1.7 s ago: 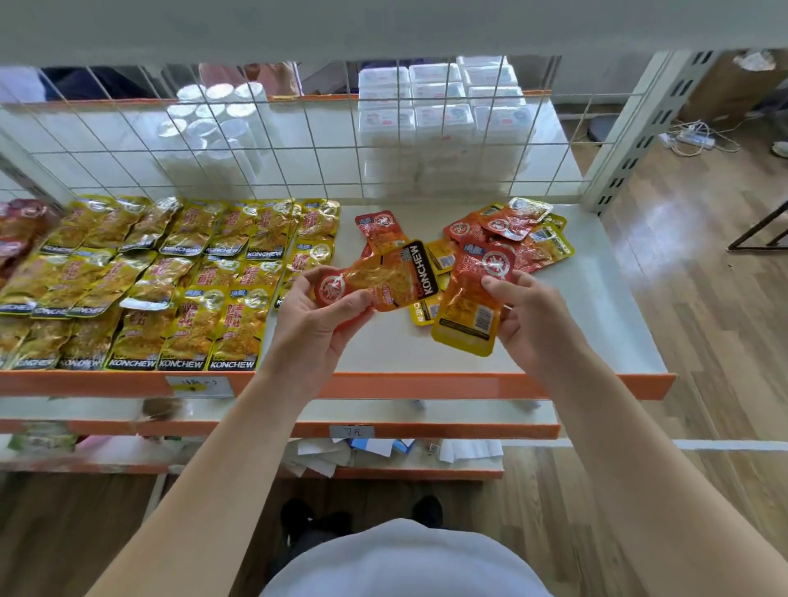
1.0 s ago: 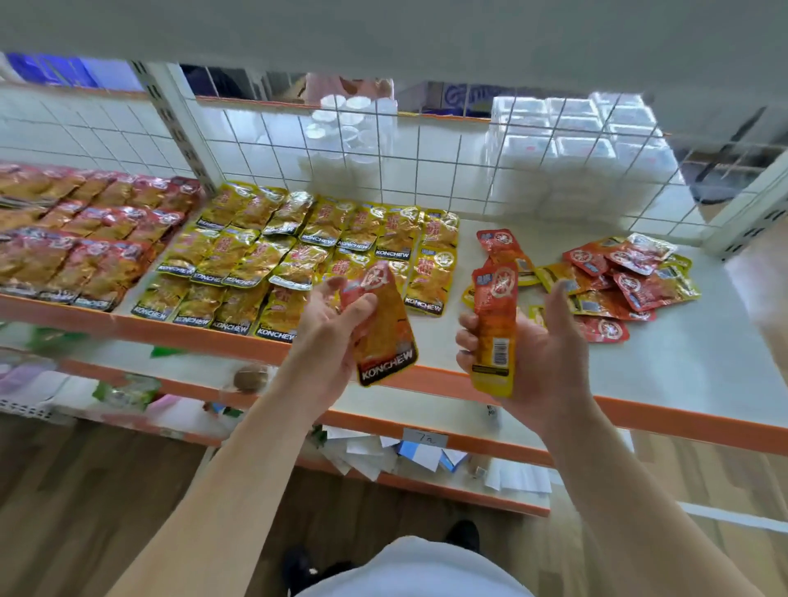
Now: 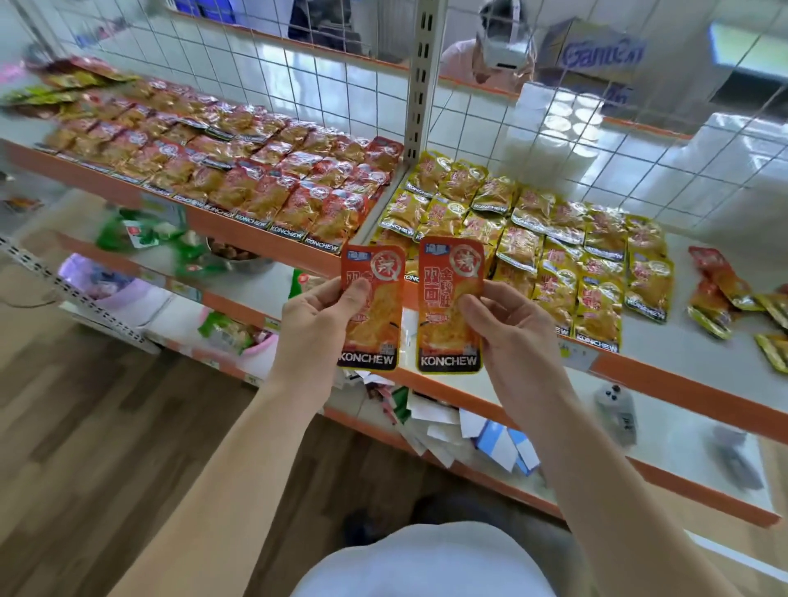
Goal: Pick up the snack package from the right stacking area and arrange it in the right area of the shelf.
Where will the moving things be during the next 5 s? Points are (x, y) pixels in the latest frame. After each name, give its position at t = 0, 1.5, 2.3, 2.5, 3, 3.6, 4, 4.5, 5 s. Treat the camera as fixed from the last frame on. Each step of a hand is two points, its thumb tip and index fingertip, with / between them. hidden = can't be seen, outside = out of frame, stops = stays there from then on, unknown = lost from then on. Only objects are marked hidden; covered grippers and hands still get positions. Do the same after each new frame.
red KONCHEW snack packet: (371, 308) (212, 242) (134, 212) (136, 197) (150, 186) (173, 155) (176, 170) stops
red KONCHEW snack packet: (449, 305) (296, 239) (188, 207) (194, 190) (197, 186) (198, 160) (210, 183) stops
left hand: (368, 277)/(378, 277) (199, 218)/(205, 210) (119, 187)/(128, 187) (124, 171)/(129, 169) (141, 162)/(144, 162) (167, 143)/(168, 111) (170, 152)/(180, 145) (170, 184)/(192, 158) (171, 184)/(197, 167)
right hand: (460, 299)/(456, 286) (298, 224)/(314, 228) (199, 200)/(204, 199) (203, 181)/(211, 181) (204, 178)/(212, 177) (204, 158)/(215, 133) (219, 188)/(220, 167) (186, 192)/(207, 165) (187, 178)/(218, 162)

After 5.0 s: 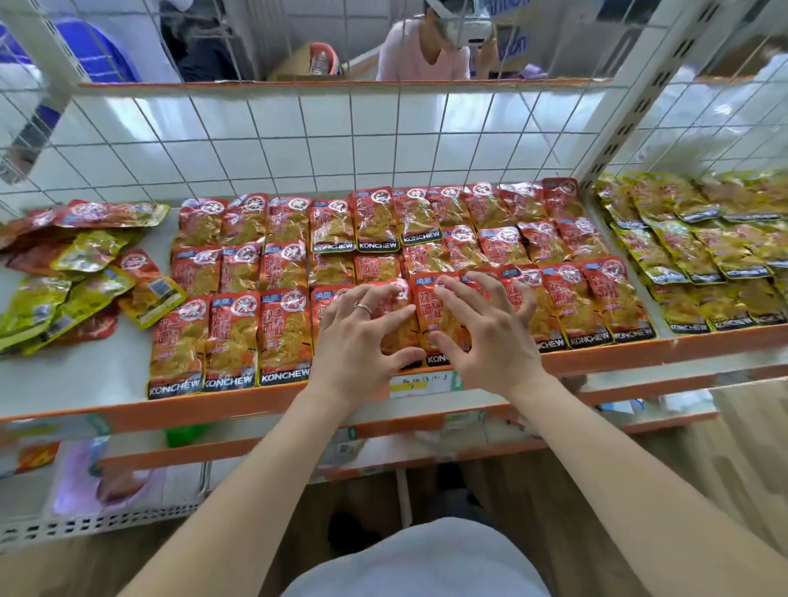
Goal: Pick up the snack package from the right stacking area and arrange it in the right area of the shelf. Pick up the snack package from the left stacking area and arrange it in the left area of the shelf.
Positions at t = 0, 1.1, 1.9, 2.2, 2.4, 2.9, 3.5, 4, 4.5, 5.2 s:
yellow KONCHEW snack packet: (31, 310) (31, 310) (31, 310) (31, 310) (31, 310) (11, 311) outside outside (23, 307) (238, 289)
red KONCHEW snack packet: (149, 288) (149, 288) (149, 288) (149, 288) (149, 288) (149, 288) (114, 281) (124, 283) (133, 289) (327, 285)
left hand: (423, 348)/(410, 307) (416, 342)/(401, 302) (250, 303)/(249, 281) (99, 331)/(63, 297) (73, 333)/(62, 304) (40, 344)/(32, 318) outside outside (7, 312)/(4, 287) (236, 282)/(227, 265)
right hand: (433, 331)/(438, 290) (437, 340)/(443, 298) (300, 296)/(310, 246) (163, 323)/(174, 274) (108, 323)/(120, 289) (89, 318)/(82, 286) (73, 304)/(117, 262) (90, 289)/(109, 294) (77, 249)/(103, 270) (329, 283)/(317, 279)

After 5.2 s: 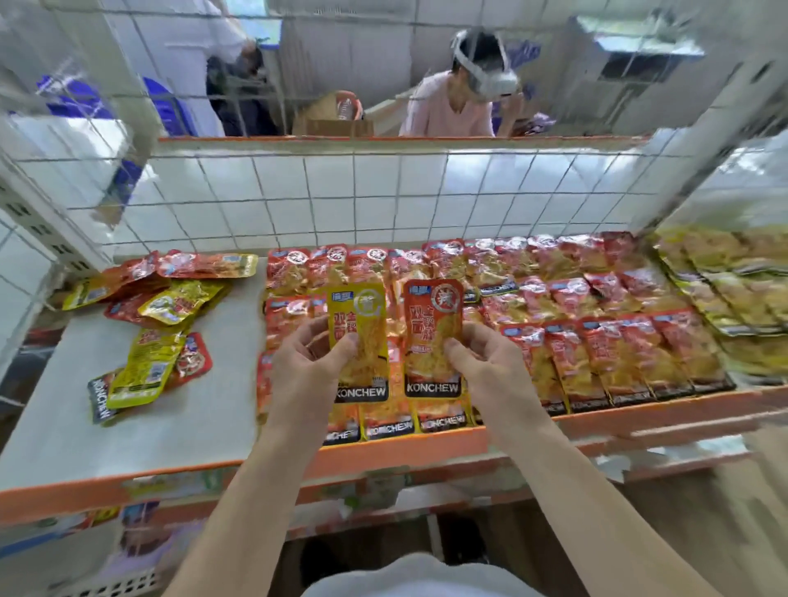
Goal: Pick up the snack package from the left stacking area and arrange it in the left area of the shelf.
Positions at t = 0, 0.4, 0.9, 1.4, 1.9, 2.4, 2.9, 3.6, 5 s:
yellow KONCHEW snack packet: (358, 343) (469, 336) (442, 348) (361, 306) (351, 296) (384, 298) (654, 375) outside (748, 333)
red KONCHEW snack packet: (433, 337) (524, 329) (498, 326) (418, 289) (407, 268) (415, 272) stops
left hand: (357, 337)/(350, 321) (464, 327)/(453, 311) (431, 338)/(429, 327) (356, 296)/(353, 287) (345, 285)/(344, 276) (379, 287)/(376, 280) (649, 363)/(644, 356) outside (770, 361)/(743, 331)
right hand: (445, 338)/(434, 334) (551, 331)/(538, 322) (522, 326)/(514, 318) (430, 278)/(434, 267) (410, 292)/(403, 266) (438, 307)/(430, 271) (724, 392)/(707, 348) outside outside/(769, 321)

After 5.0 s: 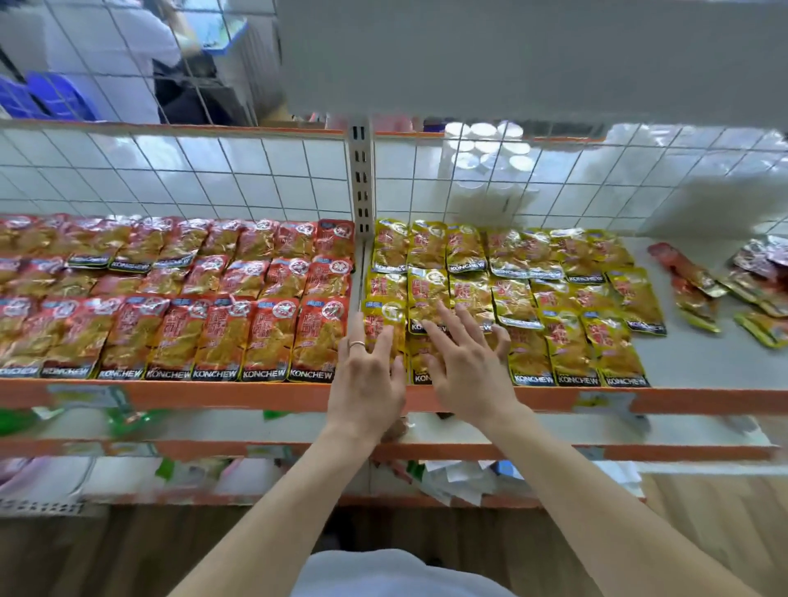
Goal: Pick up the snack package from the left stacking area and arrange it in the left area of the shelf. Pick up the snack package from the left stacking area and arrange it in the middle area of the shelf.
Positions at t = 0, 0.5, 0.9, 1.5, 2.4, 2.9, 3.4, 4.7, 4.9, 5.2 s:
left hand: (398, 359)/(386, 326) (395, 353)/(373, 324) (263, 368)/(229, 329) outside outside outside outside outside outside outside
right hand: (427, 354)/(422, 318) (432, 350)/(430, 309) (303, 359)/(295, 305) outside outside outside outside outside outside outside

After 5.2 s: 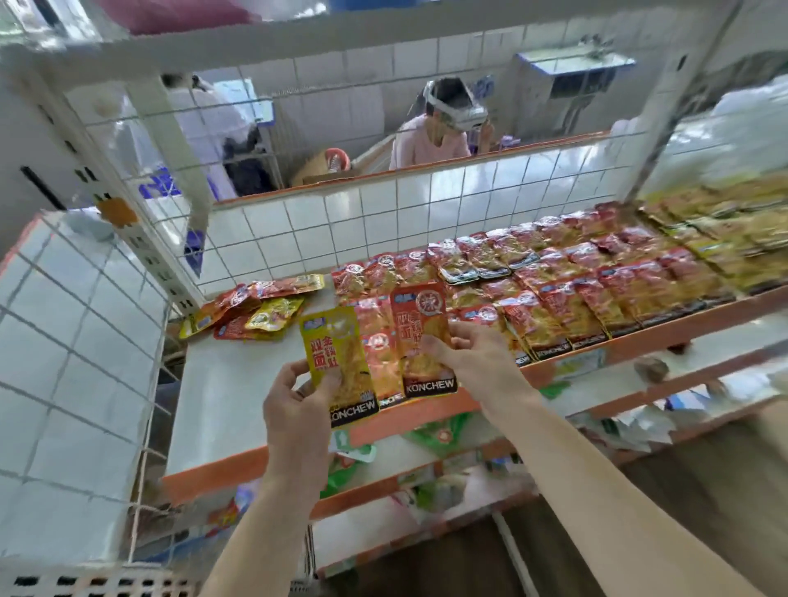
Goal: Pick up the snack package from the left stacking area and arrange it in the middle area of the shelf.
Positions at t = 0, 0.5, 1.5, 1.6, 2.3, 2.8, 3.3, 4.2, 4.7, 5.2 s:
yellow KONCHEW snack packet: (339, 366) (572, 349) (464, 298) (436, 289) (386, 277) (481, 267) outside outside outside (786, 226)
red KONCHEW snack packet: (424, 340) (672, 356) (524, 292) (489, 285) (420, 269) (438, 253) (438, 253) hidden hidden hidden
left hand: (337, 368)/(330, 364) (564, 346)/(556, 340) (454, 300)/(451, 295) (428, 291)/(426, 288) (382, 282)/(378, 277) (472, 273)/(470, 265) outside outside outside (783, 197)/(760, 181)
right hand: (416, 335)/(417, 336) (670, 360)/(676, 352) (529, 292)/(523, 286) (495, 287)/(491, 274) (421, 287)/(413, 265) (506, 268)/(488, 241) outside outside outside outside

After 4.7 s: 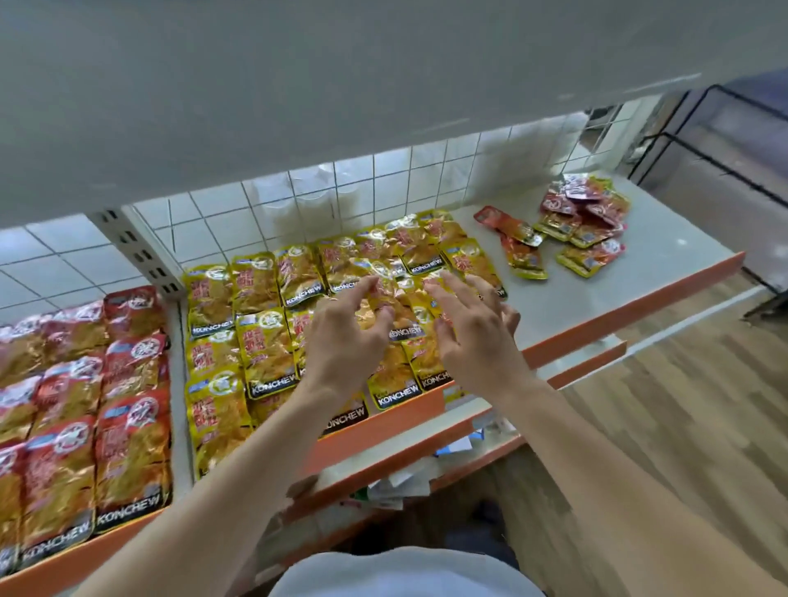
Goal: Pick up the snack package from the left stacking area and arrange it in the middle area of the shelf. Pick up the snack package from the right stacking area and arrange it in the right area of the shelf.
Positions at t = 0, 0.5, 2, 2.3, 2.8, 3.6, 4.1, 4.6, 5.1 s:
yellow KONCHEW snack packet: (392, 308) (364, 321) stops
left hand: (391, 303)/(376, 271) (389, 268)/(374, 241) (349, 282)/(335, 253) (360, 283)/(348, 267) (380, 329)/(354, 298) (427, 321)/(391, 296) (540, 310)/(497, 277) (641, 361)/(595, 316) (628, 256)/(605, 229)
right hand: (438, 322)/(425, 283) (431, 271)/(412, 245) (381, 279)/(367, 255) (383, 279)/(369, 255) (399, 317)/(380, 292) (447, 310)/(424, 282) (568, 303)/(554, 267) (667, 336)/(654, 299) (646, 236)/(634, 208)

